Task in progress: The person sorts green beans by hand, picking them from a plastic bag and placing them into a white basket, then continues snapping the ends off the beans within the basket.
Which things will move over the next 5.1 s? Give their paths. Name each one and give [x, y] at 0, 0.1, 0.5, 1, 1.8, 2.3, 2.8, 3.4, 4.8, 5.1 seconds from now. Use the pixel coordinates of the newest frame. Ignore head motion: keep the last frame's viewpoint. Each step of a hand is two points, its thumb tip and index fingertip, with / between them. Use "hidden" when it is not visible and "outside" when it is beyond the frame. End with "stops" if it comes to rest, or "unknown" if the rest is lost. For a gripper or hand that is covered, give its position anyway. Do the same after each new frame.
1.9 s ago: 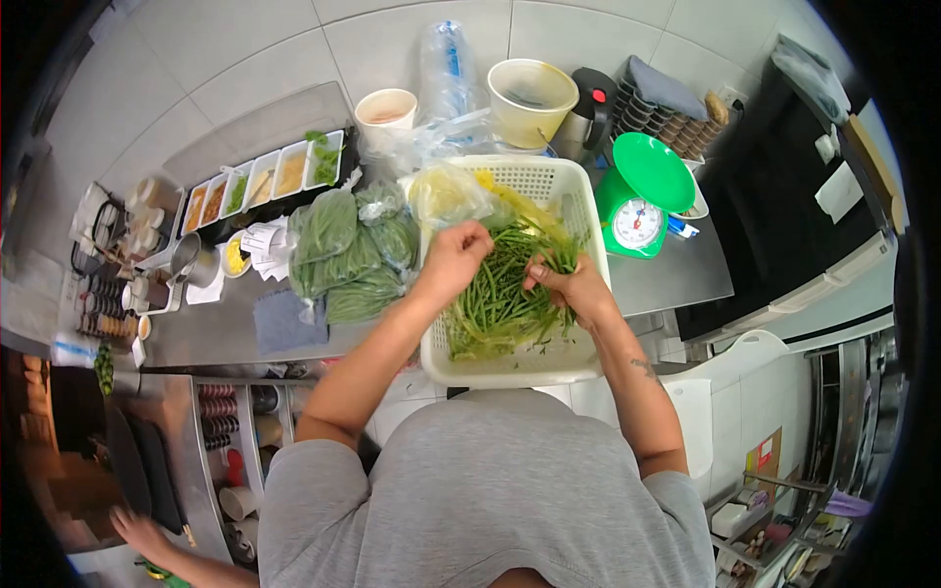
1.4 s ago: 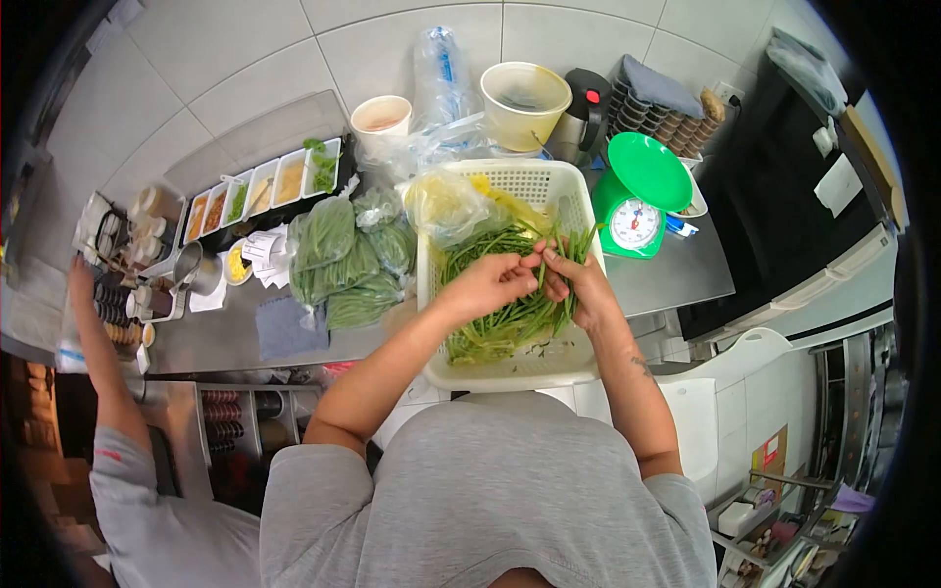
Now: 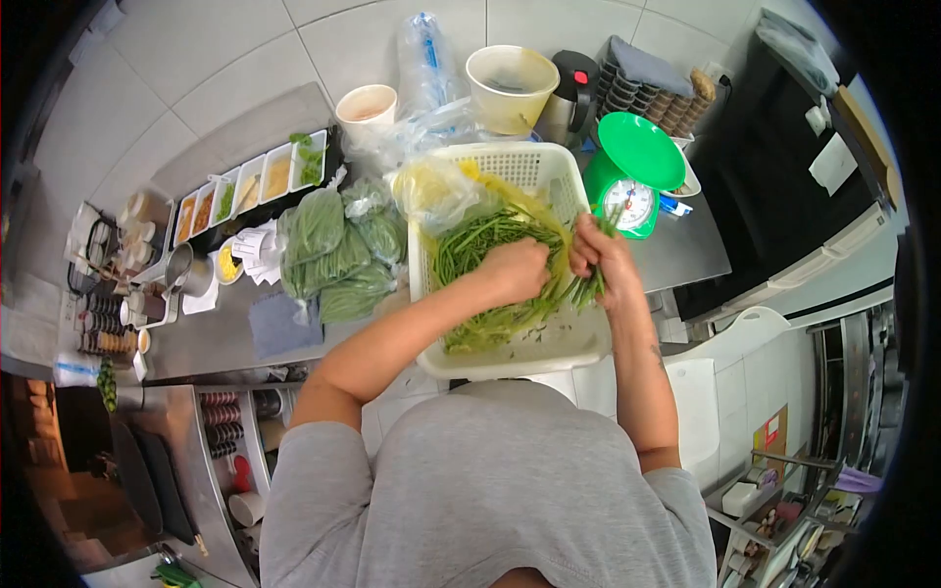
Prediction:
bunch of green beans: [591, 262] [576, 264] [558, 259] [550, 250] [540, 252] [566, 244] [602, 233] [566, 257] [541, 263] [544, 245]
left hand: [541, 273]/[535, 268] [536, 290]/[529, 285] [508, 235]/[502, 240] [503, 232]/[501, 236] [510, 234]/[506, 232] [532, 271]/[525, 271] [547, 256]/[541, 283] [546, 259]/[534, 269] [500, 242]/[499, 241] [514, 228]/[510, 221]
right hand: [581, 217]/[583, 229] [566, 226]/[569, 235] [529, 248]/[523, 233] [522, 245]/[524, 226] [520, 264]/[516, 261] [557, 212]/[548, 209] [612, 192]/[602, 188] [567, 219]/[550, 225] [512, 259]/[514, 251] [517, 231]/[519, 228]

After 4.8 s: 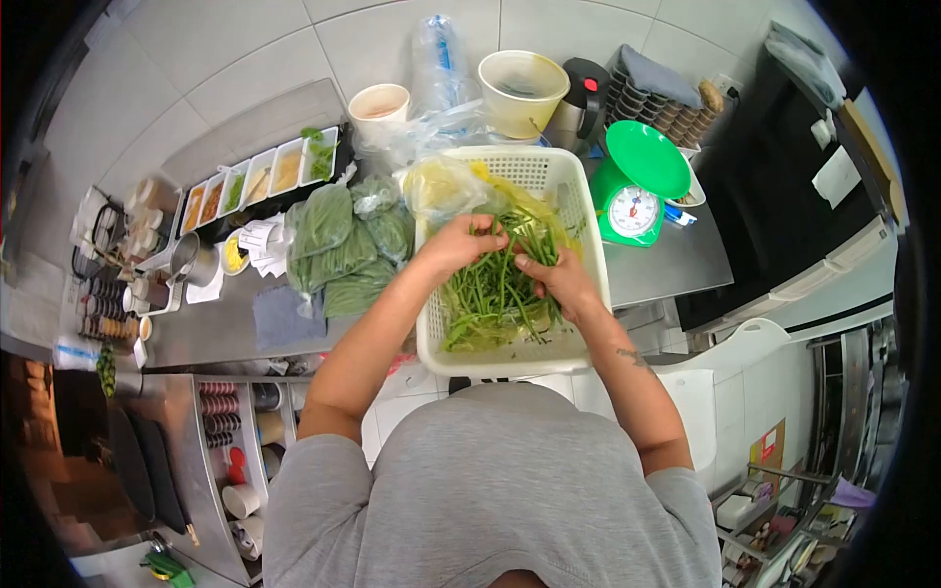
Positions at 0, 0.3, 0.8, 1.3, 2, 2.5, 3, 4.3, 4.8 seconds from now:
bunch of green beans: [545, 265] [549, 247] [528, 245] [536, 250] [532, 250] [530, 249] [530, 247] [559, 239] [568, 235]
left hand: [506, 242]/[505, 242] [521, 229]/[517, 223] [502, 227]/[501, 216] [485, 224]/[484, 216] [485, 222]/[487, 215] [493, 231]/[497, 222] [496, 233]/[493, 232] [536, 269]/[530, 268] [496, 257]/[494, 264]
right hand: [518, 260]/[519, 252] [524, 232]/[525, 229] [504, 242]/[505, 242] [510, 247]/[511, 242] [508, 249]/[507, 245] [512, 244]/[509, 243] [511, 242]/[510, 243] [563, 206]/[545, 206] [571, 204]/[554, 205]

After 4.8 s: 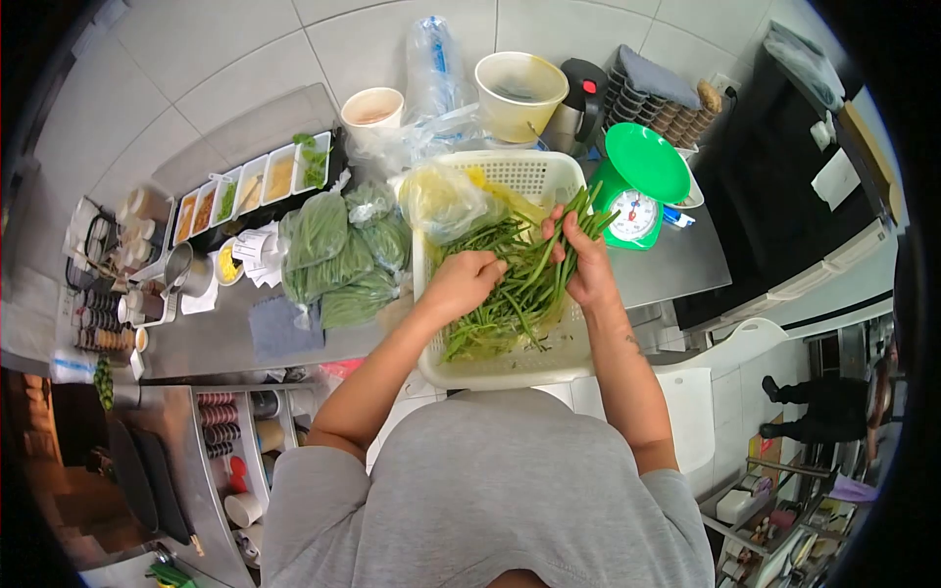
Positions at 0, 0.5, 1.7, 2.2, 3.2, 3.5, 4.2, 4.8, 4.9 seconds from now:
bunch of green beans: [569, 245] [574, 242] [581, 241] [583, 243] [556, 246] [542, 253] [552, 257] [583, 241] [584, 241]
left hand: [496, 267]/[493, 274] [477, 223]/[468, 235] [523, 257]/[516, 260] [504, 249]/[508, 231] [512, 219]/[522, 202] [508, 229]/[514, 223] [497, 196]/[499, 203] [531, 278]/[526, 277] [520, 258]/[515, 258]
right hand: [572, 214]/[555, 214] [580, 212]/[566, 216] [575, 215]/[566, 211] [583, 205]/[576, 216] [529, 236]/[529, 238] [517, 255]/[518, 254] [524, 247]/[522, 244] [602, 204]/[580, 211] [603, 205]/[581, 212]

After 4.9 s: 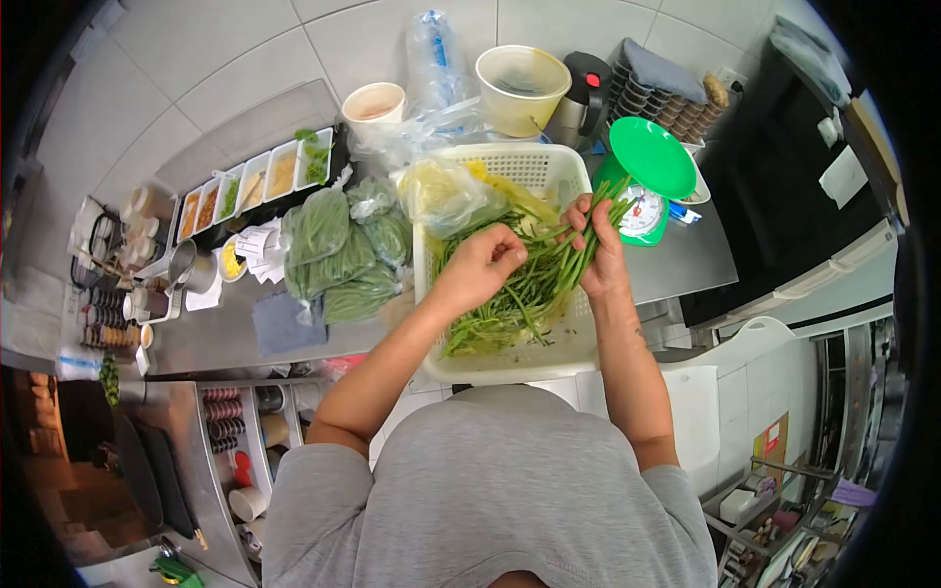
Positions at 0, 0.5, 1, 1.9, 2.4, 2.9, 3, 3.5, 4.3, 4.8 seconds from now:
bunch of green beans: [587, 237] [589, 238] [574, 243] [556, 247] [591, 235] [599, 240] [597, 239] [558, 239] [588, 240] [585, 238]
left hand: [521, 254]/[517, 254] [521, 277]/[523, 271] [515, 215]/[509, 217] [536, 225]/[536, 225] [522, 254]/[521, 251] [528, 226]/[514, 225] [540, 241]/[528, 236] [531, 219]/[527, 221] [536, 271]/[530, 265] [499, 236]/[491, 234]
right hand: [605, 200]/[584, 207] [590, 205]/[576, 210] [565, 218]/[558, 222] [525, 242]/[527, 230] [589, 206]/[583, 209] [609, 214]/[600, 212] [614, 201]/[601, 208] [530, 237]/[532, 231] [590, 205]/[581, 204] [582, 207]/[574, 207]

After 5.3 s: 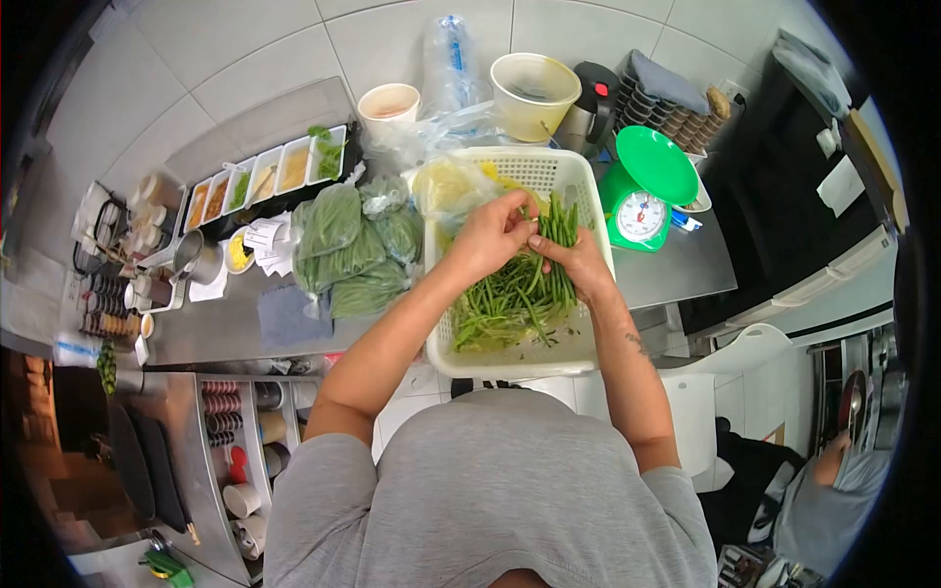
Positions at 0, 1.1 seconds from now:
left hand: [534, 229]/[528, 222] [509, 242]/[502, 246]
right hand: [532, 241]/[533, 234] [546, 227]/[547, 220]

